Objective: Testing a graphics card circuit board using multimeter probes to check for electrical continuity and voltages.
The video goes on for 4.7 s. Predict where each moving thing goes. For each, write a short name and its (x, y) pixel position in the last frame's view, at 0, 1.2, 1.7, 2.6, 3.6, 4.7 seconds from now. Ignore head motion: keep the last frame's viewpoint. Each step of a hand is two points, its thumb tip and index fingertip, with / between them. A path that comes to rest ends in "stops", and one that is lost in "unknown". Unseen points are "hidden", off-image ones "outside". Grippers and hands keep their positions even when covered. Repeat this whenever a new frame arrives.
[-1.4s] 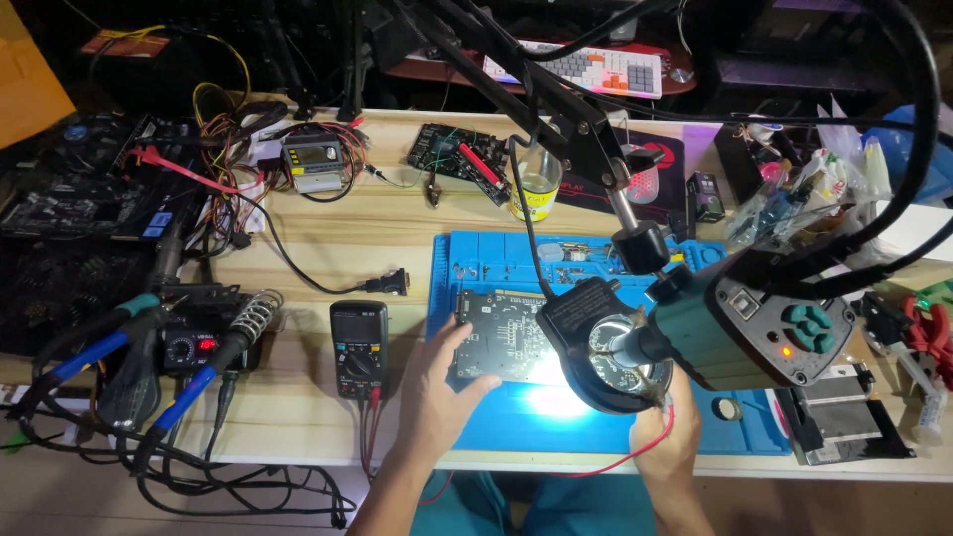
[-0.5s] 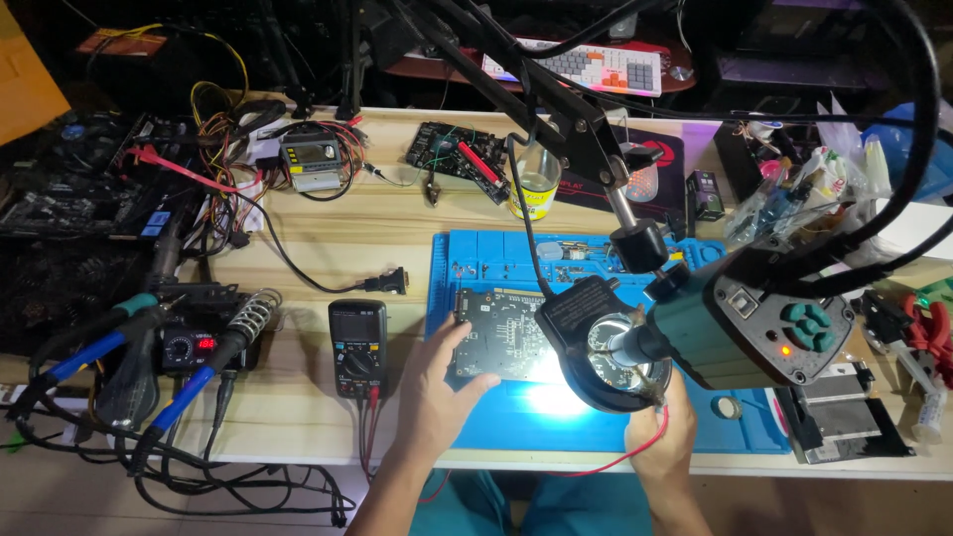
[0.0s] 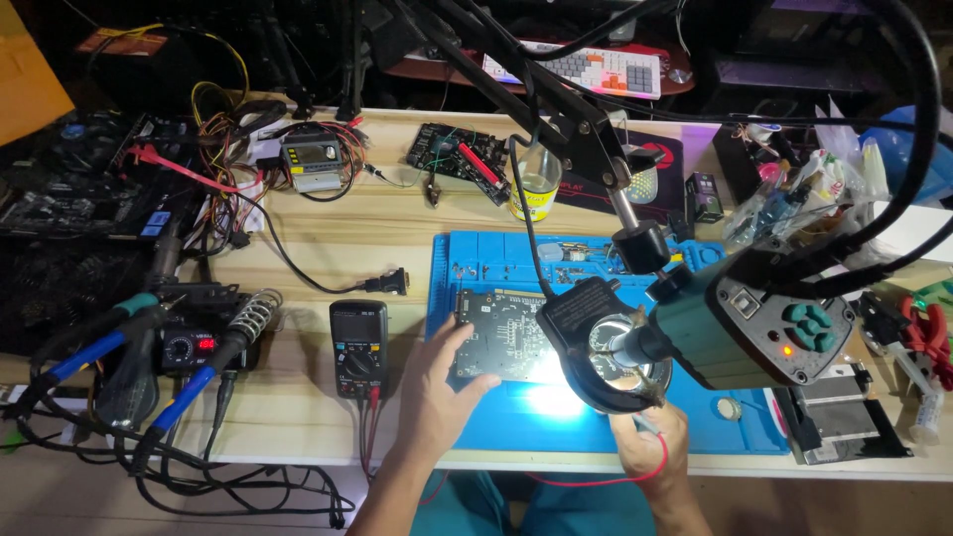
red multimeter probe: (637, 418) (638, 395) (638, 395) (644, 401) (645, 403) (629, 414)
left hand: (494, 377)/(472, 326) (485, 370)/(474, 330) (477, 369)/(472, 331) (479, 369)/(460, 321) (471, 365)/(451, 321) (483, 373)/(454, 324)
right hand: (615, 404)/(606, 406) (627, 390)/(626, 367) (625, 392)/(618, 373) (632, 389)/(624, 363) (625, 387)/(622, 363) (612, 401)/(609, 386)

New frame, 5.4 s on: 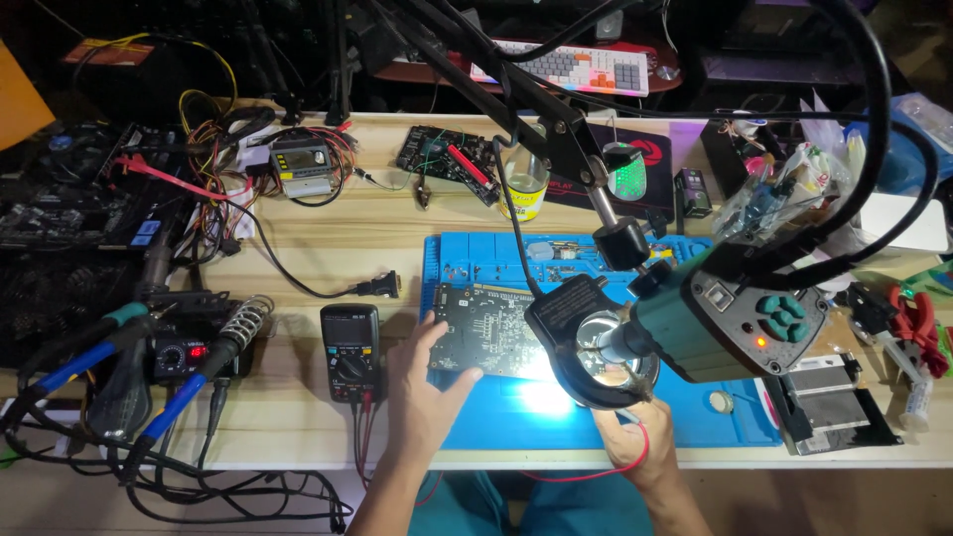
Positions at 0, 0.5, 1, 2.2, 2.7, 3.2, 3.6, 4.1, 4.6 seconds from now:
red multimeter probe: (619, 412) (619, 411) (622, 410) (620, 412) (637, 393) (640, 393) (634, 393) (625, 391) (625, 389)
left hand: (477, 374)/(446, 324) (476, 374)/(446, 325) (478, 373)/(447, 326) (478, 374)/(447, 327) (478, 374)/(446, 327) (469, 367)/(435, 319) (453, 360)/(434, 324) (452, 359)/(435, 328) (461, 364)/(438, 331)
right hand: (595, 402)/(597, 381) (594, 400)/(596, 379) (599, 401)/(596, 396) (591, 394)/(585, 391) (629, 385)/(625, 357) (625, 375)/(624, 341) (612, 376)/(605, 352) (614, 379)/(600, 353) (611, 385)/(592, 364)

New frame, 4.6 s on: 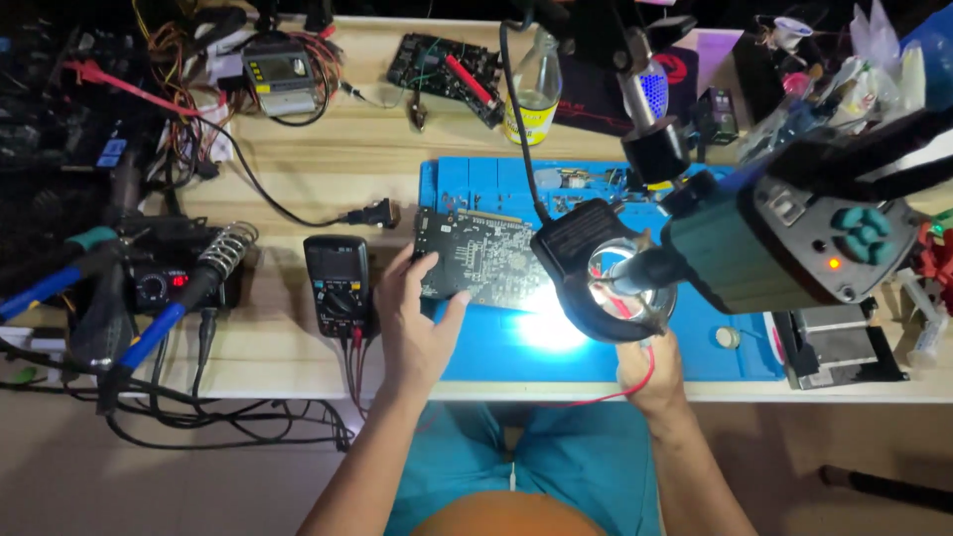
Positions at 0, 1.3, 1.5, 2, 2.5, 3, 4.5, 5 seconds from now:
dark graphics card circuit board: (500, 264) (513, 269) (514, 268) (516, 272) stops
left hand: (461, 293)/(436, 258) (462, 297)/(441, 258) (462, 298)/(443, 260) (465, 298)/(449, 265) stops
right hand: (618, 315)/(598, 295) (630, 308)/(636, 284) stops

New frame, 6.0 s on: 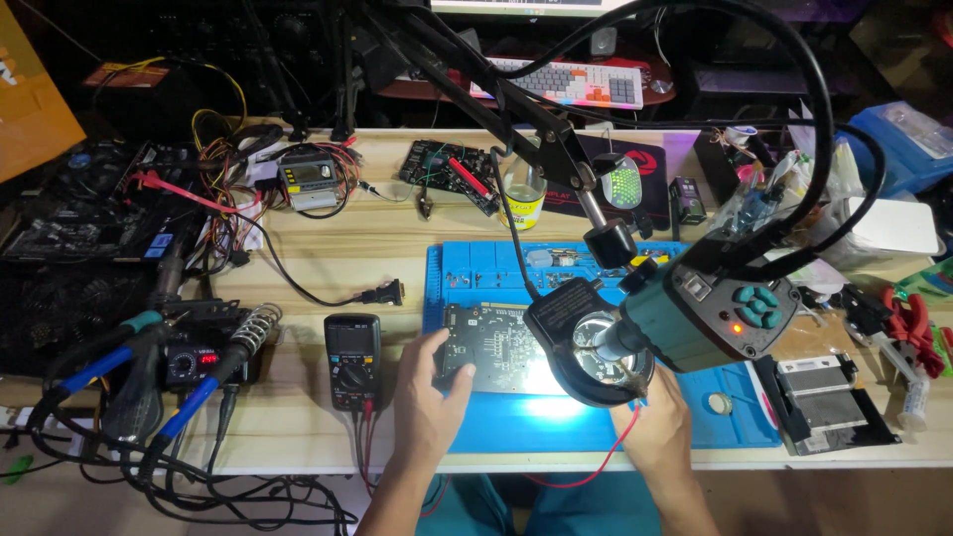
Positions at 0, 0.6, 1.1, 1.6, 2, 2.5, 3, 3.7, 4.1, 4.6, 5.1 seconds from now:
left hand: (466, 368)/(446, 332) (465, 369)/(445, 332) (463, 367)/(442, 331) (462, 368)/(441, 331) (459, 367)/(441, 333) (457, 369)/(437, 333) (455, 368)/(437, 335) (451, 366)/(436, 335) (448, 365)/(434, 334) stops

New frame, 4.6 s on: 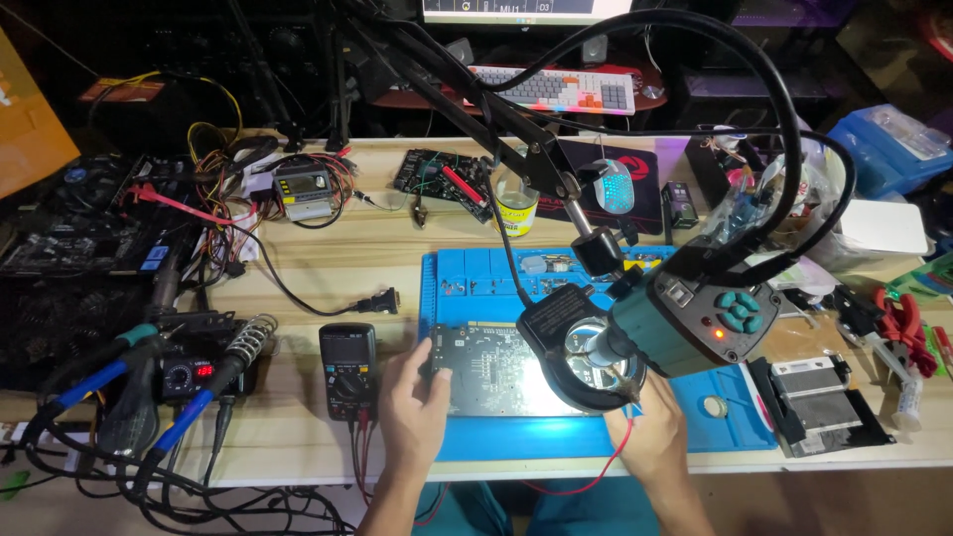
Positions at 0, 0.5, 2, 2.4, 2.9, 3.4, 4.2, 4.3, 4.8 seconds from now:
right hand: (611, 396)/(617, 358) (621, 393)/(617, 361) (594, 415)/(594, 419) (594, 396)/(590, 397) (589, 403)/(590, 410) (587, 404)/(586, 395) (587, 403)/(585, 404) (588, 403)/(586, 406) (614, 382)/(625, 352)

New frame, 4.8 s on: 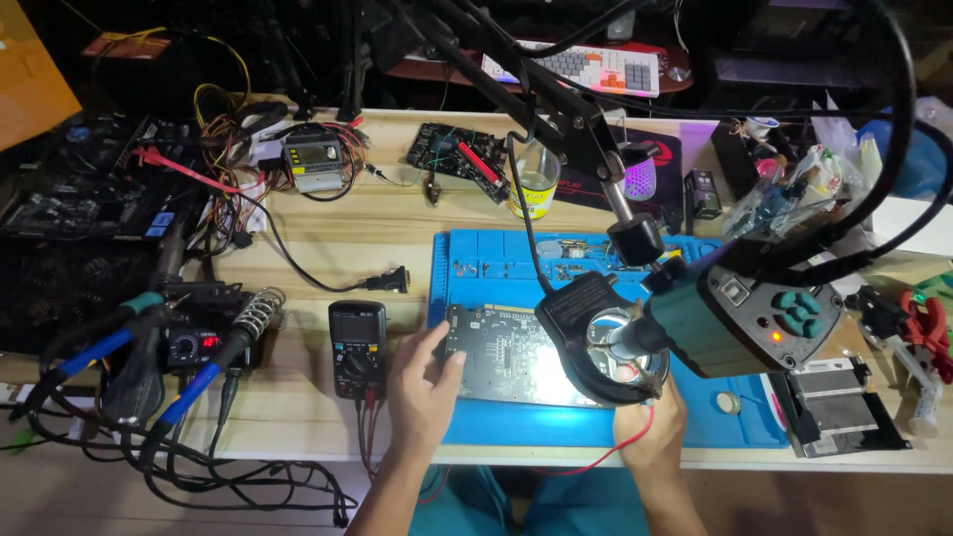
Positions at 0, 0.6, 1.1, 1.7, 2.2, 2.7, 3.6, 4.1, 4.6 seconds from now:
left hand: (457, 355)/(446, 324) (459, 355)/(447, 325) (467, 360)/(455, 327) (471, 361)/(458, 328) (472, 363)/(459, 327) (473, 366)/(460, 328) (486, 374)/(464, 320) (490, 378)/(465, 320) (497, 384)/(465, 318)
right hand: (627, 373)/(639, 342) (645, 381)/(639, 343) (643, 381)/(640, 345) (643, 383)/(641, 343) (636, 375)/(640, 342) (635, 375)/(639, 343) (639, 376)/(640, 345) stops

